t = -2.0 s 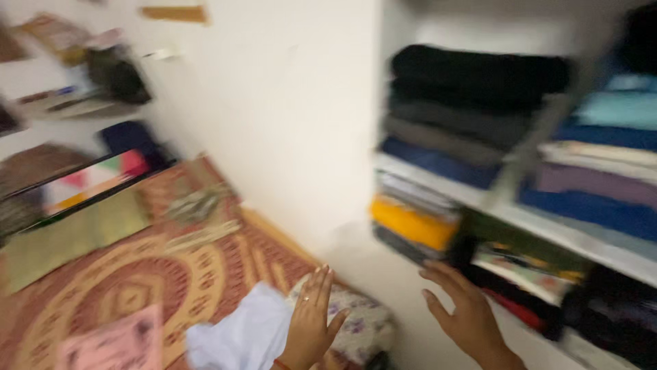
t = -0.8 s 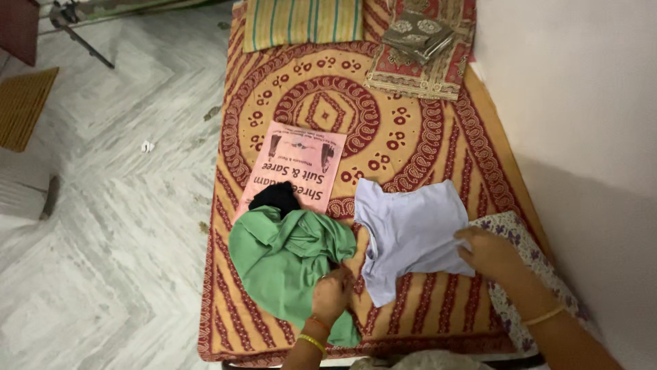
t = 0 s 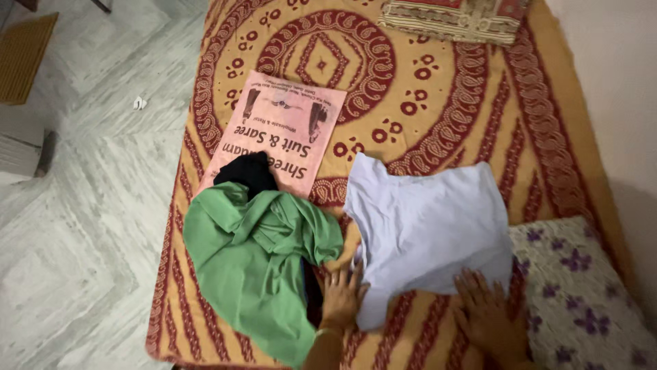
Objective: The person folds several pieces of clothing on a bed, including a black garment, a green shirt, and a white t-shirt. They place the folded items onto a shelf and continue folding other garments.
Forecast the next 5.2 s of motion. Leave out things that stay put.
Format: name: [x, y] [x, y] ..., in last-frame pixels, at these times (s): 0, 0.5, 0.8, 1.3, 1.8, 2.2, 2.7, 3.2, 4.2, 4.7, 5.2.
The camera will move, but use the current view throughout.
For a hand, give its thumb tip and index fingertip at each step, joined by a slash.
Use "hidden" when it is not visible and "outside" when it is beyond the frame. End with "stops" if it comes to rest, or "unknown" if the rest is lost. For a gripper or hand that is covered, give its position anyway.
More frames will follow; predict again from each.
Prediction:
pale lavender-white t-shirt: [426, 231] [426, 231] [426, 231] [417, 254] [420, 254] [414, 254] [415, 286] [413, 266] [403, 261] [400, 266] [408, 272]
left hand: [368, 285]/[359, 260] [348, 283]/[332, 267] [351, 290]/[346, 271] [387, 320]/[381, 296] [385, 318]/[380, 296] [353, 313]/[358, 309] [367, 354]/[358, 331] [338, 289]/[337, 277] [339, 327]/[346, 323] [335, 322]/[340, 320] [340, 349]/[346, 338]
right hand: [454, 308]/[458, 276] [450, 305]/[454, 279] [459, 304]/[462, 286] [449, 318]/[452, 298] [451, 320]/[456, 298] [469, 308]/[471, 297] [448, 341]/[443, 323] [453, 315]/[449, 297] [485, 299]/[506, 304] [497, 320]/[502, 320] [499, 330]/[506, 319]

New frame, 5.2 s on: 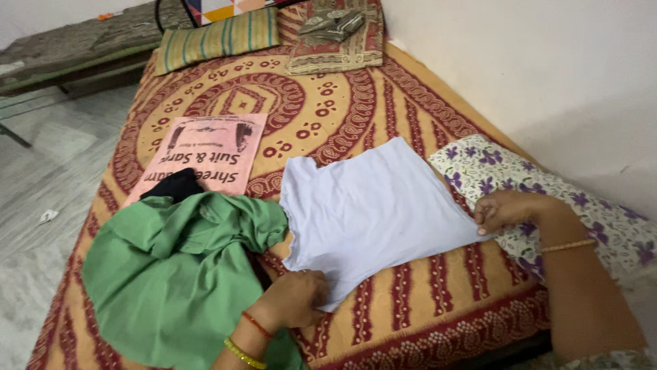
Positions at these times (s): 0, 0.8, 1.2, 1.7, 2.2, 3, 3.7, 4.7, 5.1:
left hand: [320, 314]/[323, 298] [290, 280]/[294, 270] [301, 281]/[294, 260] [297, 271]/[300, 259] [277, 256]/[279, 252] [301, 282]/[305, 273] [302, 271]/[311, 262] [293, 236]/[286, 249] [293, 232]/[284, 251]
right hand: [482, 236]/[483, 227] [356, 307]/[338, 275] [353, 294]/[342, 285] [363, 315]/[341, 304] [465, 223]/[468, 220] [463, 221]/[465, 207] [457, 204]/[446, 199] [447, 201]/[460, 198] [435, 187]/[441, 180]

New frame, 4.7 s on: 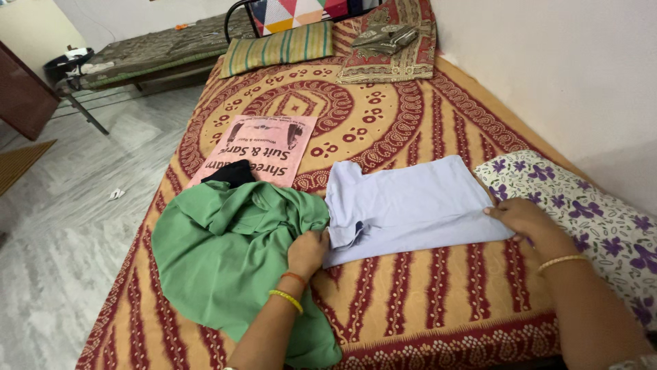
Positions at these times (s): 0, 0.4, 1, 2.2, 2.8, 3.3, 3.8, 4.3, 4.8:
pale lavender-white t-shirt: [413, 213] [407, 211] [420, 209] [406, 208] [405, 209] [408, 211] [419, 232] [419, 229] [423, 222]
left hand: [328, 231]/[320, 243] [329, 226]/[318, 244] [330, 227]/[321, 246] [363, 254]/[352, 219] [375, 265]/[356, 232] [353, 262]/[356, 248] [365, 273]/[365, 248] [354, 245]/[352, 239] [410, 279]/[409, 245]
right hand: [486, 213]/[499, 212] [474, 196]/[481, 190] [366, 214]/[361, 185] [419, 217]/[419, 203] [470, 213]/[474, 206] [497, 238]/[490, 227] [510, 217]/[502, 215] [496, 217]/[489, 212] [423, 234]/[411, 212]

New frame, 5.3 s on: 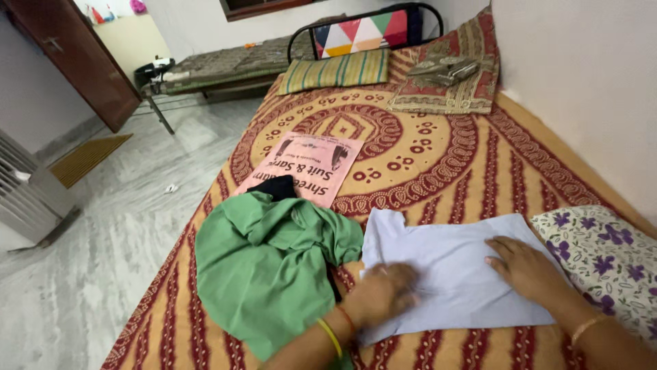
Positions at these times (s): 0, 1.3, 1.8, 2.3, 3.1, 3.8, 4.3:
pale lavender-white t-shirt: [457, 275] [457, 266] [457, 276] [469, 285] [466, 292] [474, 288] [464, 284]
left hand: [411, 303]/[411, 283] [370, 246]/[349, 226] [385, 221]/[376, 219] [379, 275]/[378, 268] [358, 266]/[365, 261] [424, 305]/[418, 271] [426, 324]/[424, 282]
right hand: [487, 259]/[489, 240] [519, 218]/[518, 212] [518, 226]/[515, 216] [554, 254]/[554, 247] [563, 257]/[563, 255] [537, 260]/[547, 234] [532, 269]/[554, 264]

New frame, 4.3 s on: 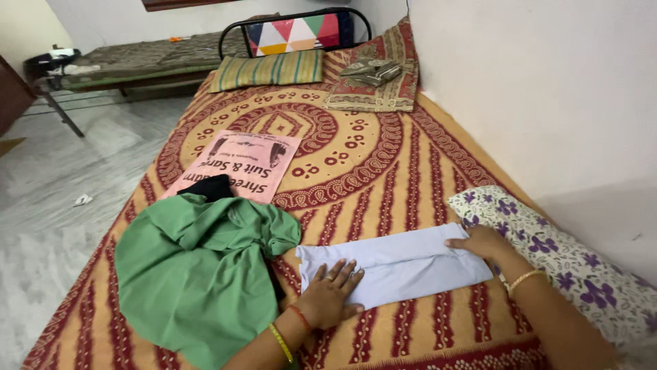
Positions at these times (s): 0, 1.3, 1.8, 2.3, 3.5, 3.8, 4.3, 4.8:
pale lavender-white t-shirt: [395, 267] [364, 274] [359, 280] [354, 281] [350, 281] [356, 281] [349, 283] [322, 284]
left hand: [362, 309]/[359, 270] [363, 312]/[361, 273] [348, 307]/[350, 268] [300, 254]/[296, 259] [315, 266]/[305, 271] [357, 283]/[338, 244] [346, 277]/[328, 251] [311, 268]/[295, 250]
right hand: [448, 245]/[465, 240] [381, 262]/[382, 244] [371, 254]/[373, 235] [316, 268]/[319, 248] [372, 260]/[391, 264] [370, 270]/[378, 274] [364, 265]/[363, 254] [343, 277]/[337, 267]

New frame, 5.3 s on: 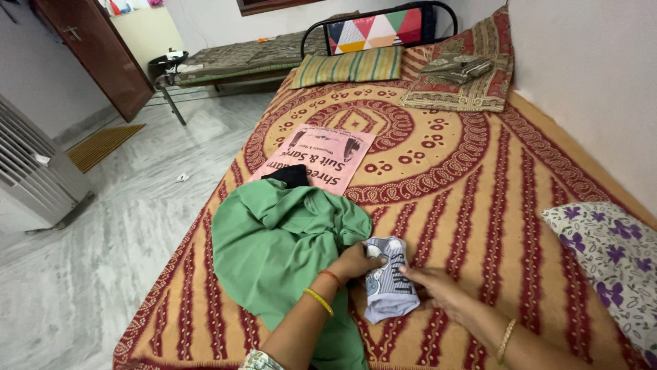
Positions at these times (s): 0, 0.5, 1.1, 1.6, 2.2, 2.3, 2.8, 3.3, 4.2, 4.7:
pale lavender-white t-shirt: [388, 277] [412, 268] [430, 265] [434, 266] [434, 262] [434, 263] [434, 268] [587, 214] hidden hidden
green shirt: [284, 247] [284, 247] [284, 247] [284, 247] [284, 247] [284, 247] [284, 247] [284, 247] [284, 247] [294, 233]
left hand: [386, 262]/[375, 251] [396, 253]/[390, 245] [396, 249]/[390, 232] [399, 240]/[396, 237] [402, 241]/[392, 232] [403, 240]/[392, 231] [407, 241]/[398, 230] [398, 235]/[400, 234] [355, 259]/[334, 226] [315, 243]/[313, 243]
right hand: [402, 269]/[400, 280] [417, 262]/[423, 251] [454, 268]/[451, 249] [460, 248]/[465, 246] [467, 246]/[480, 241] [465, 246]/[478, 245] [451, 269]/[460, 266] [627, 217]/[634, 213] [426, 257]/[427, 231] [367, 238]/[365, 225]

